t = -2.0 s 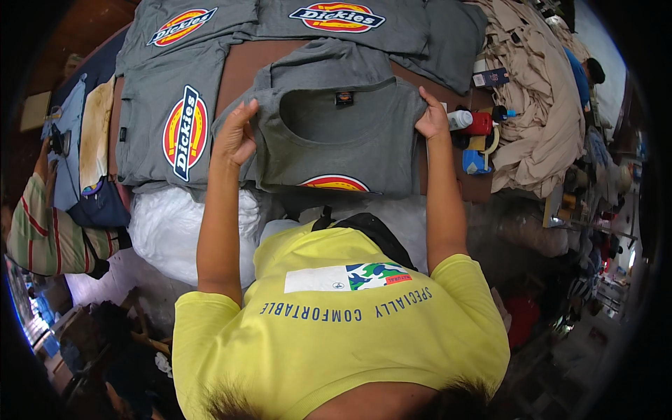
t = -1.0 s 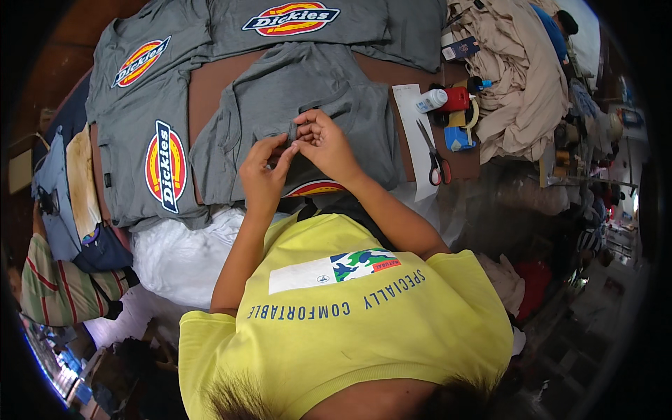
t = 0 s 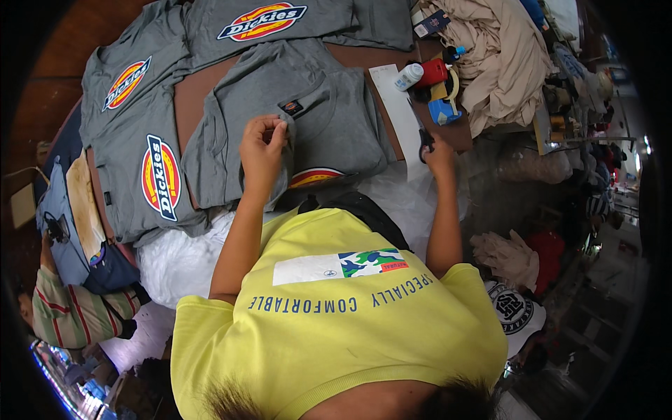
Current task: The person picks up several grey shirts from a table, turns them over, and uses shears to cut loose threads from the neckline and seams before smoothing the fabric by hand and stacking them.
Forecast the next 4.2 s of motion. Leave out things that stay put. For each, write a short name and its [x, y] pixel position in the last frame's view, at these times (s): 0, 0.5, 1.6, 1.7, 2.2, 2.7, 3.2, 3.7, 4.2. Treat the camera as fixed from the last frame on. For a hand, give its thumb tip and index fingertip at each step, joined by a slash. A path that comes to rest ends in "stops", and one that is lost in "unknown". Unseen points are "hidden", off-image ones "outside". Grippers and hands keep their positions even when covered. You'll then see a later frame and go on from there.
grey Dickies T-shirt: [317, 142] [316, 141] [318, 136] [318, 137] [319, 138] [314, 148] [319, 145] [320, 149] [299, 174]
black and red shears: [423, 134] [340, 173] [320, 168] [320, 168] [322, 169] [413, 124] [424, 129] [435, 135] [435, 135]
left hand: [285, 124]/[283, 124] [281, 131]/[287, 131] [287, 139]/[288, 139] [288, 140]/[290, 139] [291, 141]/[292, 141] [284, 146]/[288, 147] [288, 181]/[283, 178] [257, 184]/[267, 182] [147, 173]/[150, 162]
right hand: [429, 149]/[434, 131] [344, 194]/[333, 175] [324, 189]/[313, 171] [323, 188]/[314, 170] [324, 192]/[317, 174] [419, 144]/[419, 120] [406, 110]/[405, 101] [387, 98]/[369, 98] [447, 74]/[425, 69]

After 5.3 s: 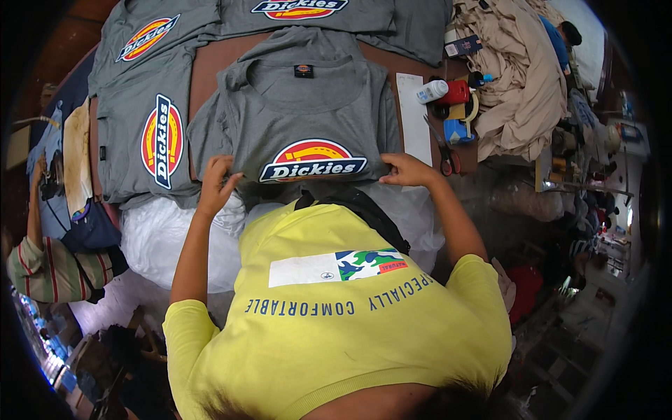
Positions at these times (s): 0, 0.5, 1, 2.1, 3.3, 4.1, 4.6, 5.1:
left hand: [239, 175]/[232, 161] [236, 187]/[227, 176] [226, 209]/[220, 198] [228, 128]/[236, 123] [278, 147]/[270, 121] [243, 64]/[236, 54] [374, 159]/[381, 130] [374, 160]/[380, 131]
right hand: [381, 180]/[391, 169] [378, 183]/[384, 176] [398, 190]/[404, 177] [385, 99]/[369, 97] [328, 149]/[324, 124] [352, 66]/[358, 55] [347, 71]/[353, 60] [337, 54]/[354, 53]

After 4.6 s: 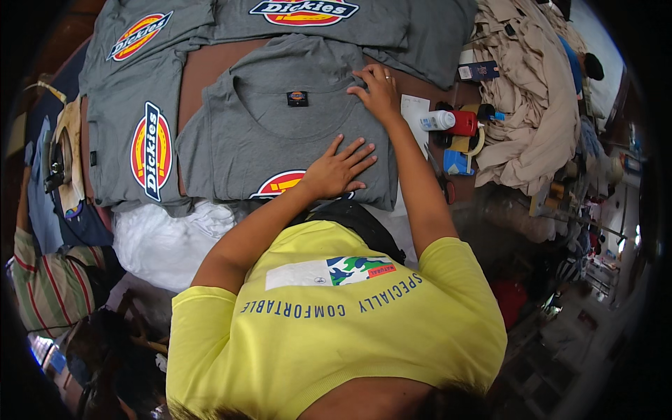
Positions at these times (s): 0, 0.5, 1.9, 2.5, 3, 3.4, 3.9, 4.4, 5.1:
left hand: [367, 187]/[377, 158] [367, 189]/[376, 158] [242, 66]/[222, 69] [357, 179]/[365, 146] [358, 183]/[369, 149] [245, 74]/[240, 63] [239, 65]/[226, 62] [219, 83]/[205, 80] [204, 202]/[199, 194]
right hand: [349, 88]/[357, 75] [341, 66]/[359, 67] [358, 71]/[366, 68] [356, 70]/[366, 68] [361, 56]/[366, 55] [284, 159]/[276, 137] [262, 187]/[252, 163] [371, 77]/[380, 72] [393, 204]/[394, 198]

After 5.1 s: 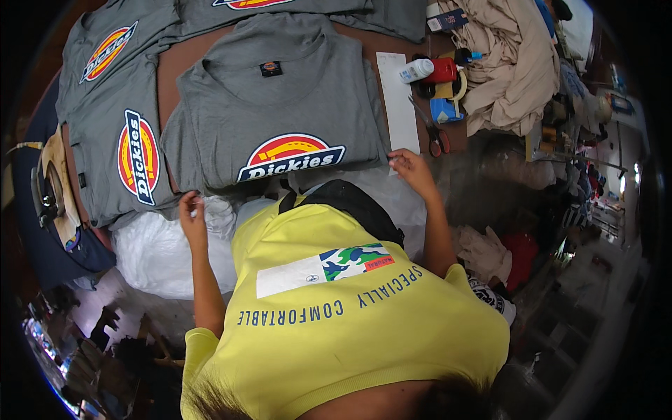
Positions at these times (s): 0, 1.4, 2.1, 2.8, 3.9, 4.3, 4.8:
left hand: [199, 196]/[193, 189] [243, 156]/[233, 134] [212, 64]/[200, 58] [195, 65]/[189, 70] [197, 55]/[189, 66] [166, 51]/[169, 53] [166, 60]/[178, 55]
right hand: [389, 161]/[389, 155] [314, 152]/[311, 127] [328, 52]/[332, 32] [327, 43]/[335, 36] [333, 37]/[346, 31] [362, 24]/[362, 23] [358, 21]/[359, 21]

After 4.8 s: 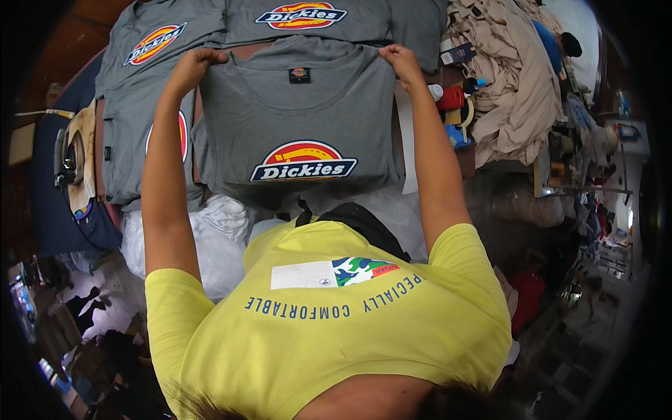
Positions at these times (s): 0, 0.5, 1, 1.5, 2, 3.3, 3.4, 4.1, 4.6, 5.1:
grey Dickies T-shirt: [300, 124] [296, 116] [294, 113] [284, 121] [284, 121] [284, 121] [284, 121] [284, 121] [284, 121] [272, 102]
left hand: [210, 61]/[220, 59] [220, 61]/[223, 57] [235, 68]/[229, 70] [203, 113]/[192, 114] [227, 194]/[218, 185] [157, 77]/[134, 74] [179, 82]/[156, 75] [258, 119]/[242, 102] [239, 114]/[224, 100] [192, 103]/[182, 106]
right hand: [379, 51]/[379, 51] [370, 57]/[371, 58] [363, 62]/[369, 64] [391, 100]/[394, 97] [400, 186]/[406, 179] outside outside unknown

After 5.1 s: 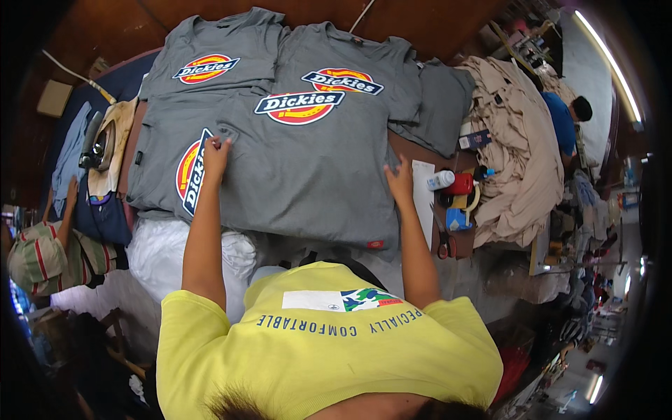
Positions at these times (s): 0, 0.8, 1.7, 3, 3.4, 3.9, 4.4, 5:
grey Dickies T-shirt: [307, 166] [194, 245] [182, 161] stops
grey T-shirt: [337, 121] [337, 121] [337, 121] [331, 163] [332, 172] stops
left hand: [231, 139]/[220, 138] [114, 237]/[106, 196] [227, 238]/[218, 228] [223, 63]/[217, 56] [240, 216]/[223, 210] [220, 188]/[210, 189] [284, 214]/[286, 201] [275, 226]/[274, 196]
right hand: [385, 168]/[401, 156] [385, 55]/[374, 40] [288, 114]/[285, 108] [467, 114]/[473, 110] [413, 243]/[411, 231] [409, 244]/[410, 238] [385, 255]/[386, 239] [391, 252]/[392, 236]

